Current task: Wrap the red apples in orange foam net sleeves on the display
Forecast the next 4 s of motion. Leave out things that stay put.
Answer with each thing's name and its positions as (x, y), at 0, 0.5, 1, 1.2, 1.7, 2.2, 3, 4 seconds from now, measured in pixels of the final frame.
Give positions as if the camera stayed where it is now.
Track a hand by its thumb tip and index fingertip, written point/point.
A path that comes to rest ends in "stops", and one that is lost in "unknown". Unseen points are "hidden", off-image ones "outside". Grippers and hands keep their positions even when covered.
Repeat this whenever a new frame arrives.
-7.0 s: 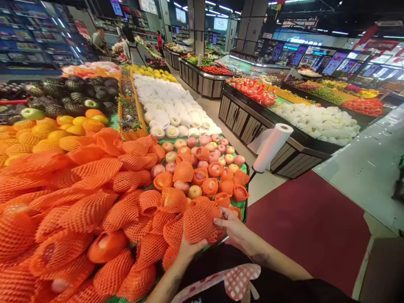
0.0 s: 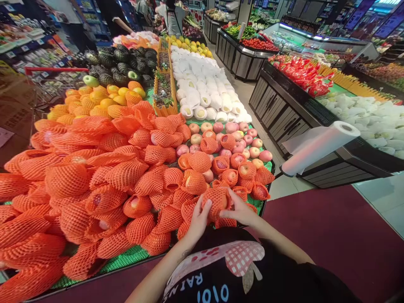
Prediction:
apple in orange foam net: (215, 202) (199, 211) (199, 211) (199, 211) (199, 211) (196, 208) (196, 214) (196, 214)
apple in orange foam net: hidden hidden hidden hidden hidden hidden (199, 263) (219, 243)
left hand: (210, 200)/(214, 196) (192, 196)/(196, 197) (155, 134)/(153, 129) (159, 129)/(155, 127) (193, 174)/(196, 174) (197, 226)/(183, 199) (190, 278)/(195, 244) (206, 244)/(206, 217)
right hand: (217, 210)/(217, 192) (229, 167)/(236, 153) (229, 169)/(234, 154) (238, 167)/(243, 155) (222, 190)/(219, 188) (214, 212)/(206, 204) (198, 269)/(201, 264) (221, 245)/(220, 240)

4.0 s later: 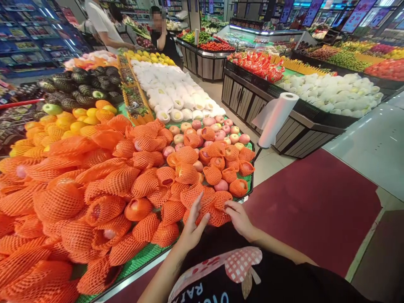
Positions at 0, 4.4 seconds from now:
apple in orange foam net: (218, 208) (228, 174)
left hand: (208, 212)/(202, 193) (227, 177)/(217, 173)
right hand: (220, 209)/(219, 207) (225, 171)/(220, 178)

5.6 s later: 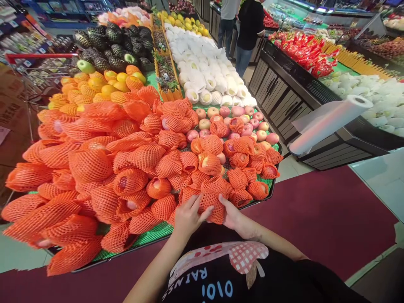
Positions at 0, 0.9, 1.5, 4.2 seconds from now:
apple in orange foam net: (213, 202) (148, 116) (142, 132) (173, 114)
left hand: (211, 206)/(204, 198) (115, 157)/(100, 155) (129, 156)/(129, 147) (181, 128)/(161, 111)
right hand: (215, 196)/(208, 198) (143, 123)/(150, 104) (157, 134)/(132, 124) (268, 169)/(270, 169)

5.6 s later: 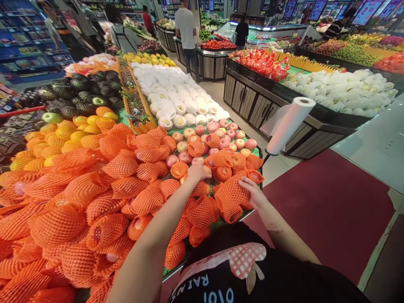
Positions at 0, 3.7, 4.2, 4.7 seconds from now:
apple in orange foam net: (232, 195) (205, 214) (195, 206) (208, 202)
left hand: (210, 176)/(202, 164) (198, 215)/(200, 206) (198, 203)/(195, 209) (186, 200)/(188, 202)
right hand: (237, 182)/(239, 181) (192, 197)/(198, 200) (204, 203)/(201, 191) (210, 193)/(206, 195)

